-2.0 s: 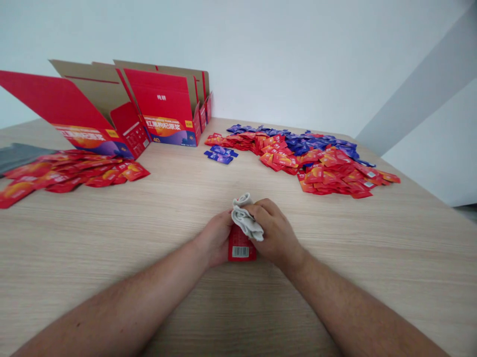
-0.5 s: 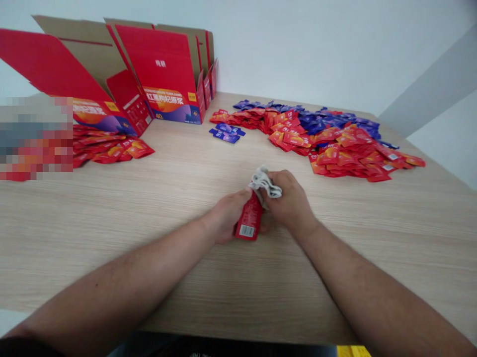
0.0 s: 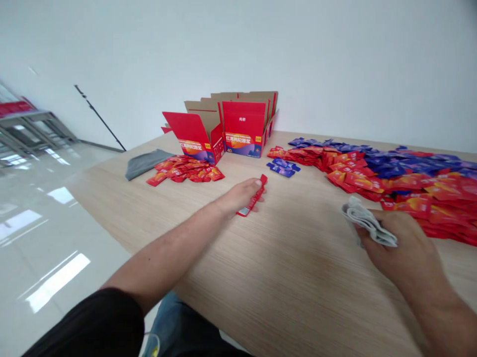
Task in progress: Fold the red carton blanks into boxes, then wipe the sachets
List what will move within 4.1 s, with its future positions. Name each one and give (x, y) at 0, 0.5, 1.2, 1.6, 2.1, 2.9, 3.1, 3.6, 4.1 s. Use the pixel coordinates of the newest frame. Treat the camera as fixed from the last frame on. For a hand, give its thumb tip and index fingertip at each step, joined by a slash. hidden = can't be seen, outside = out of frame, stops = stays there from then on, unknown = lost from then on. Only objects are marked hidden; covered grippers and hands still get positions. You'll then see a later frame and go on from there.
folded white cloth: (369, 223) (390, 238) (418, 257) (403, 252) (399, 248) (405, 247) (414, 244) (293, 233) (303, 240)
red sachet: hidden hidden hidden hidden hidden (344, 197) (311, 221) (293, 233) (292, 237)
left hand: (261, 182)/(266, 185) (203, 158)/(202, 147) (308, 198)/(313, 190) (363, 184)/(367, 172) (367, 191)/(371, 173) (350, 209)/(343, 194) (315, 204)/(324, 210) (291, 211)/(311, 221) (286, 210)/(306, 216)

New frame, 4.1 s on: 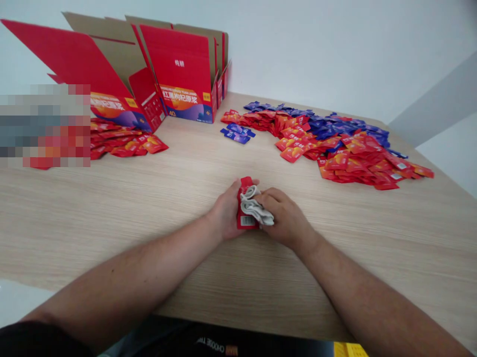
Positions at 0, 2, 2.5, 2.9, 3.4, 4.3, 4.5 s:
folded white cloth: (256, 206) (248, 226) (295, 182) (266, 197) (254, 211) (273, 199) (278, 184)
red sachet: (247, 205) hidden (258, 210) (257, 209) (250, 197) (259, 224) (258, 216)
right hand: (251, 221)/(243, 213) (251, 225)/(247, 222) (285, 183)/(286, 181) (264, 204)/(259, 199) (253, 218)/(247, 215) (266, 203)/(262, 196) (277, 191)/(275, 187)

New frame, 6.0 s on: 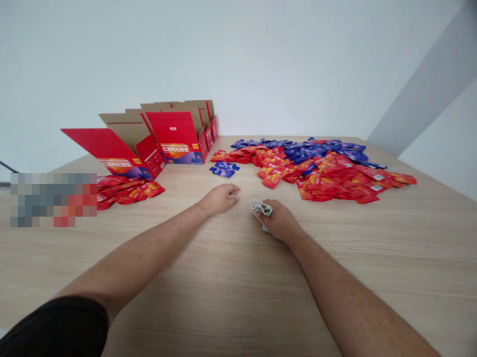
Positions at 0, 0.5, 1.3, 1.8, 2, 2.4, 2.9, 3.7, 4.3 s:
folded white cloth: (261, 210) (258, 210) (262, 206) (237, 229) (238, 227) (243, 224) (246, 219) (235, 234) (242, 224)
red sachet: (272, 180) (274, 181) (232, 203) (237, 216) (239, 214) (232, 211) (237, 222) (238, 219) (240, 233)
left hand: (237, 198)/(240, 191) (280, 184)/(273, 172) (236, 212)/(238, 197) (233, 209)/(244, 212) (233, 210)/(244, 214) (230, 207)/(244, 210) (237, 215)/(247, 214) (236, 217)/(244, 222) (239, 216)/(244, 220)
right hand: (258, 212)/(257, 212) (256, 211)/(255, 209) (260, 207)/(259, 208) (240, 230)/(234, 226) (240, 228)/(235, 225) (240, 234)/(235, 230) (245, 226)/(240, 221) (239, 234)/(234, 231) (242, 232)/(237, 227)

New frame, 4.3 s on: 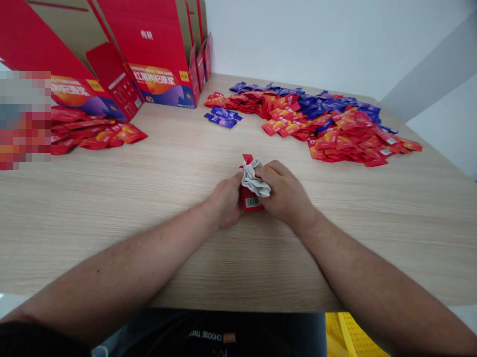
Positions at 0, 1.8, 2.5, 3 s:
folded white cloth: (255, 178) (276, 169) (256, 173) (255, 173)
left hand: (248, 171)/(256, 175) (103, 117)/(100, 92) (274, 130)/(270, 117) (263, 137)/(261, 129)
right hand: (254, 187)/(248, 183) (269, 170)/(268, 170) (260, 179)/(255, 174) (260, 178)/(255, 172)

